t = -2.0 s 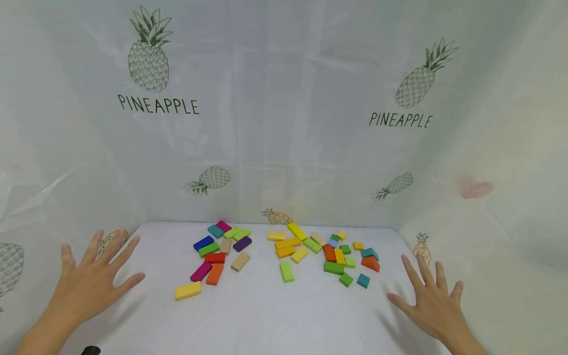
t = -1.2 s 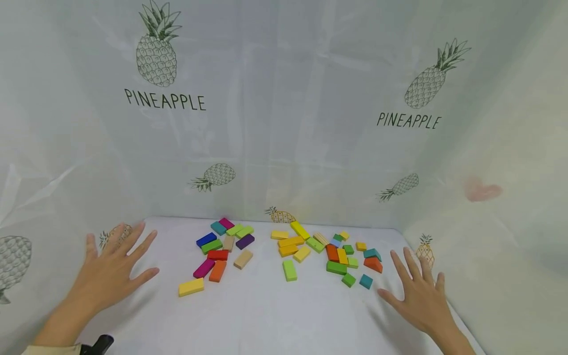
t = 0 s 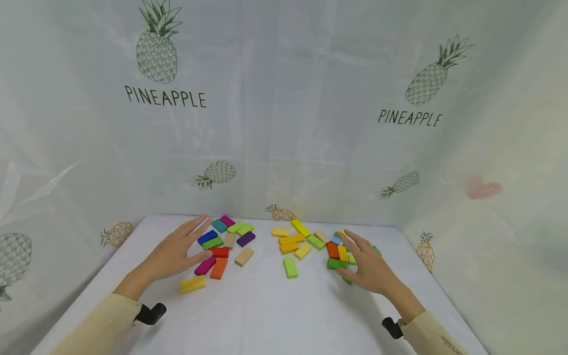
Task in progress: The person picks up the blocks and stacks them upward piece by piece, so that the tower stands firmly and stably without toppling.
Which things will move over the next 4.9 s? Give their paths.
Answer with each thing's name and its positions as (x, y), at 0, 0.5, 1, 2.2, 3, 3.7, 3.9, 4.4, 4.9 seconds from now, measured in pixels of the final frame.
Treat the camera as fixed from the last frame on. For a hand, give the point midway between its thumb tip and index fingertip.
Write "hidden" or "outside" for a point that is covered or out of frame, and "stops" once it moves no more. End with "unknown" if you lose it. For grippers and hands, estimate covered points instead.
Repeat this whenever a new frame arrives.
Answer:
tan wooden block: (244, 256) (244, 256) (244, 256) (247, 263) (256, 282) stops
light green block: (290, 267) (290, 267) (290, 267) (290, 270) (274, 282) stops
left hand: (209, 240) (239, 248) (249, 257) (250, 270) (259, 288) (264, 290) stops
right hand: (341, 255) (313, 254) (295, 262) (288, 276) (272, 288) (267, 290) (267, 290) (288, 269) (303, 253)

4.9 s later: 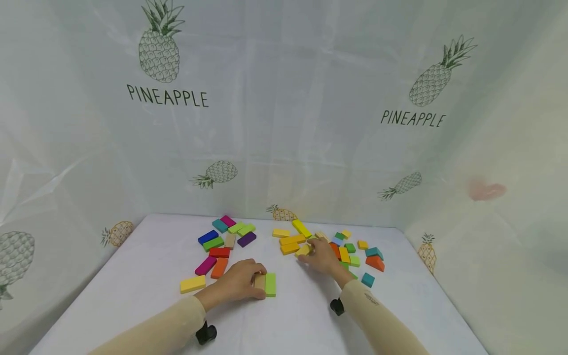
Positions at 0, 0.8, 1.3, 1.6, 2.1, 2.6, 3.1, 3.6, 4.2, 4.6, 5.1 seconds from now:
pale yellow block: (303, 250) (294, 272) (282, 285) stops
golden yellow block: (289, 248) (289, 248) (289, 248) (289, 248) (289, 248) (289, 248) (289, 248) (286, 248) (287, 252) (290, 260) (293, 278)
right hand: (304, 253) (294, 276) (282, 290) (277, 291) (274, 290) (278, 283) (292, 256) (285, 253) (285, 258) (288, 266) (291, 284)

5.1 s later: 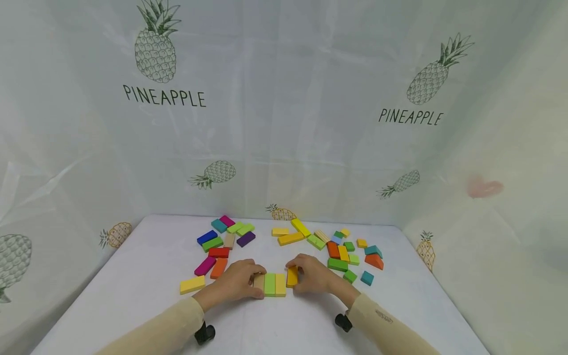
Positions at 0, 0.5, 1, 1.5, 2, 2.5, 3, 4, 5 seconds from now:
green block: (337, 264) (337, 264) (337, 264) (337, 264) (336, 263) (335, 264) (330, 265) (275, 267) (265, 268)
right hand: (290, 283) (286, 290) (282, 291) (292, 282) (338, 268) (340, 270) (334, 268) (276, 269) (267, 269)

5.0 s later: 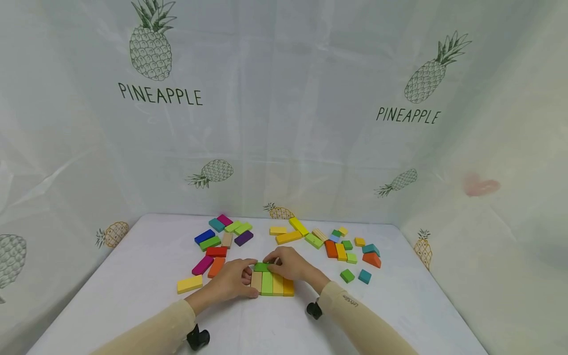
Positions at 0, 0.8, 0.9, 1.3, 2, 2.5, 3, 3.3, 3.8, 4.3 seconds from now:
red-orange block: (331, 248) (331, 248) (331, 248) (331, 247) (327, 252) (319, 258) (315, 261) (304, 262) (287, 265) (281, 268)
right hand: (265, 268) (288, 264) (300, 262) (329, 252) (326, 256) (322, 263) (317, 264) (307, 265) (290, 268) (282, 269)

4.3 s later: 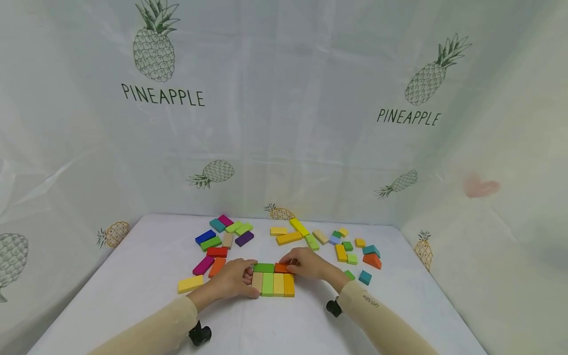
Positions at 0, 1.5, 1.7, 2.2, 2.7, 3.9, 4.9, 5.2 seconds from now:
light green block with dark mark: (312, 242) (312, 241) (312, 241) (310, 245) (309, 249) (269, 301) (262, 301) (260, 300)
right hand: (283, 270) (308, 245) (309, 245) (313, 250) (312, 253) (270, 306) (267, 310) (265, 309)

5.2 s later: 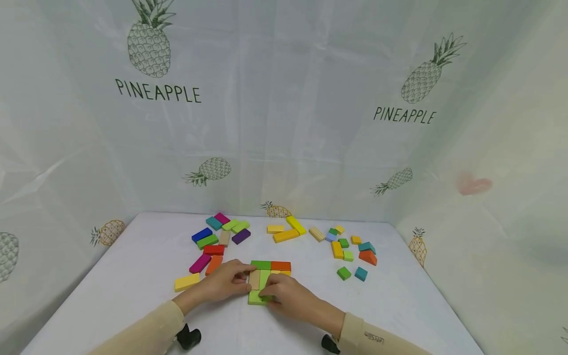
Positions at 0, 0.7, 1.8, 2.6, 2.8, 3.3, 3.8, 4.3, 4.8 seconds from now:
pale wood-grain block: (317, 234) (317, 234) (315, 234) (307, 252) (301, 263) (289, 292) (281, 299) stops
right hand: (262, 306) (279, 281) (315, 238) (309, 256) (303, 267) (290, 297) (283, 305) stops

